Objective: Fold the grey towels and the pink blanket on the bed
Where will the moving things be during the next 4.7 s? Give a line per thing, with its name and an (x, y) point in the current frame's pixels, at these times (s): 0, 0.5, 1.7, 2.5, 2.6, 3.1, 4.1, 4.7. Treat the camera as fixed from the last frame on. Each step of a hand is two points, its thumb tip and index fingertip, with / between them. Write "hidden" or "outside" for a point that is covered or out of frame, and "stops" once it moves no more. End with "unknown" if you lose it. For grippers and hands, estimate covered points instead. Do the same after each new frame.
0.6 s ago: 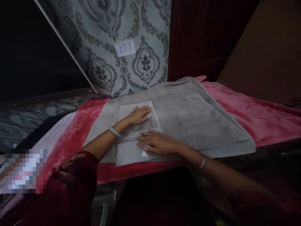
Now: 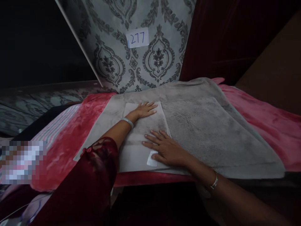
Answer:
left hand: (155, 112)/(157, 106) (150, 103)/(150, 99) (149, 168)/(154, 151) (140, 164)/(146, 149) (140, 165)/(147, 149) (140, 164)/(146, 149) (138, 163)/(146, 148) (140, 158)/(146, 146)
right hand: (150, 157)/(142, 144) (150, 158)/(142, 144) (157, 116)/(155, 110) (128, 120)/(124, 114) (129, 116)/(126, 110) (129, 111)/(126, 108) (127, 112)/(124, 108) (152, 120)/(149, 113)

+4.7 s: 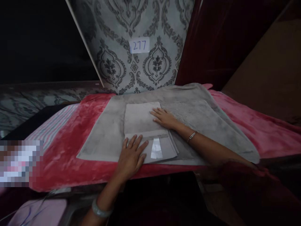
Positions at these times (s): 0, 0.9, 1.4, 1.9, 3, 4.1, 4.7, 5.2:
left hand: (143, 154)/(148, 142) (147, 153)/(151, 146) (151, 137)/(153, 127) (157, 141)/(163, 131) (160, 113)/(157, 107) (169, 124)/(170, 116) (168, 124)/(170, 116) (153, 106)/(156, 105)
right hand: (152, 119)/(149, 113) (167, 144)/(160, 140) (168, 144)/(162, 140) (167, 144)/(161, 141) (167, 143)/(160, 140) (230, 128)/(229, 127) (238, 134)/(236, 132) (222, 116)/(221, 116)

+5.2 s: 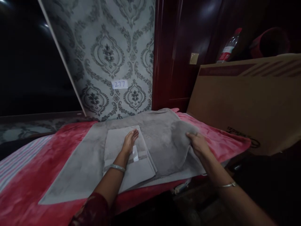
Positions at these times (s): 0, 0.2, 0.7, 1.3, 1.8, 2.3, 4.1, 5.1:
grey towel with woven band and white tag: (148, 153) (140, 150) (137, 151) (135, 153) (134, 155) (135, 155) (133, 153) (132, 154)
left hand: (133, 131)/(136, 130) (122, 128)/(130, 130) (123, 134)/(123, 131) (117, 137)/(115, 135) (112, 143)/(109, 141) (117, 151)/(110, 153) (116, 155)/(111, 157) (111, 158)/(110, 158)
right hand: (183, 134)/(183, 134) (147, 143)/(142, 141) (138, 179)/(124, 170) (131, 183)/(115, 178) (131, 188)/(117, 184) (129, 189)/(119, 185) (160, 177)/(153, 165) (132, 178)/(127, 164)

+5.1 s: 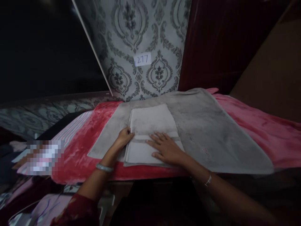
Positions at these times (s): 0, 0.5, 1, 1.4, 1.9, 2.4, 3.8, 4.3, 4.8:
left hand: (133, 133)/(132, 133) (147, 123)/(149, 119) (145, 117)/(144, 112) (165, 120)/(168, 113) (166, 111)/(169, 108) (164, 103)/(164, 103) (144, 151)/(145, 138) (141, 160)/(146, 146) (143, 160)/(146, 147)
right hand: (151, 154)/(146, 141) (148, 155)/(141, 142) (148, 154)/(141, 142) (151, 157)/(143, 141) (153, 155)/(145, 139) (153, 154)/(145, 138) (153, 138)/(146, 136) (138, 131)/(132, 125) (135, 116)/(131, 113)

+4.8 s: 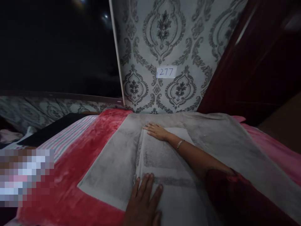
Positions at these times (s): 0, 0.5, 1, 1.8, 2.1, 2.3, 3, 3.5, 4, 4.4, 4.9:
left hand: (154, 205)/(161, 187) (176, 221)/(186, 199) outside/(209, 215) outside/(179, 198) outside/(173, 195) outside/(173, 196) (163, 219)/(175, 194) outside/(209, 215) outside/(207, 214) outside/(212, 219) (153, 212)/(158, 188)
right hand: (146, 133)/(142, 128) (173, 155)/(164, 143) (171, 136)/(166, 129) (157, 171)/(146, 157) (146, 153)/(139, 143) (145, 138)/(141, 131) (162, 147)/(156, 135) (171, 149)/(165, 138) (172, 131)/(169, 126) (178, 153)/(171, 140) (185, 186)/(176, 171)

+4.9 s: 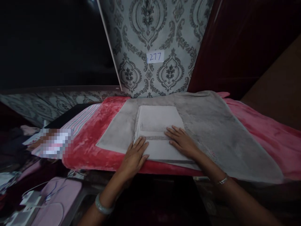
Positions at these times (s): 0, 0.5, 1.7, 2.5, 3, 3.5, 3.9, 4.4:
left hand: (145, 155)/(149, 143) (134, 146)/(137, 140) (130, 139)/(140, 133) (136, 136)/(135, 138) (141, 138)/(140, 137) (139, 142)/(141, 136) (136, 140)/(136, 133) (131, 138)/(142, 132)
right hand: (168, 141)/(163, 134) (188, 138)/(186, 131) (189, 142)/(178, 133) (191, 144)/(181, 135) (156, 134)/(151, 129) (142, 129)/(138, 126) (173, 133)/(169, 128) (184, 140)/(175, 131)

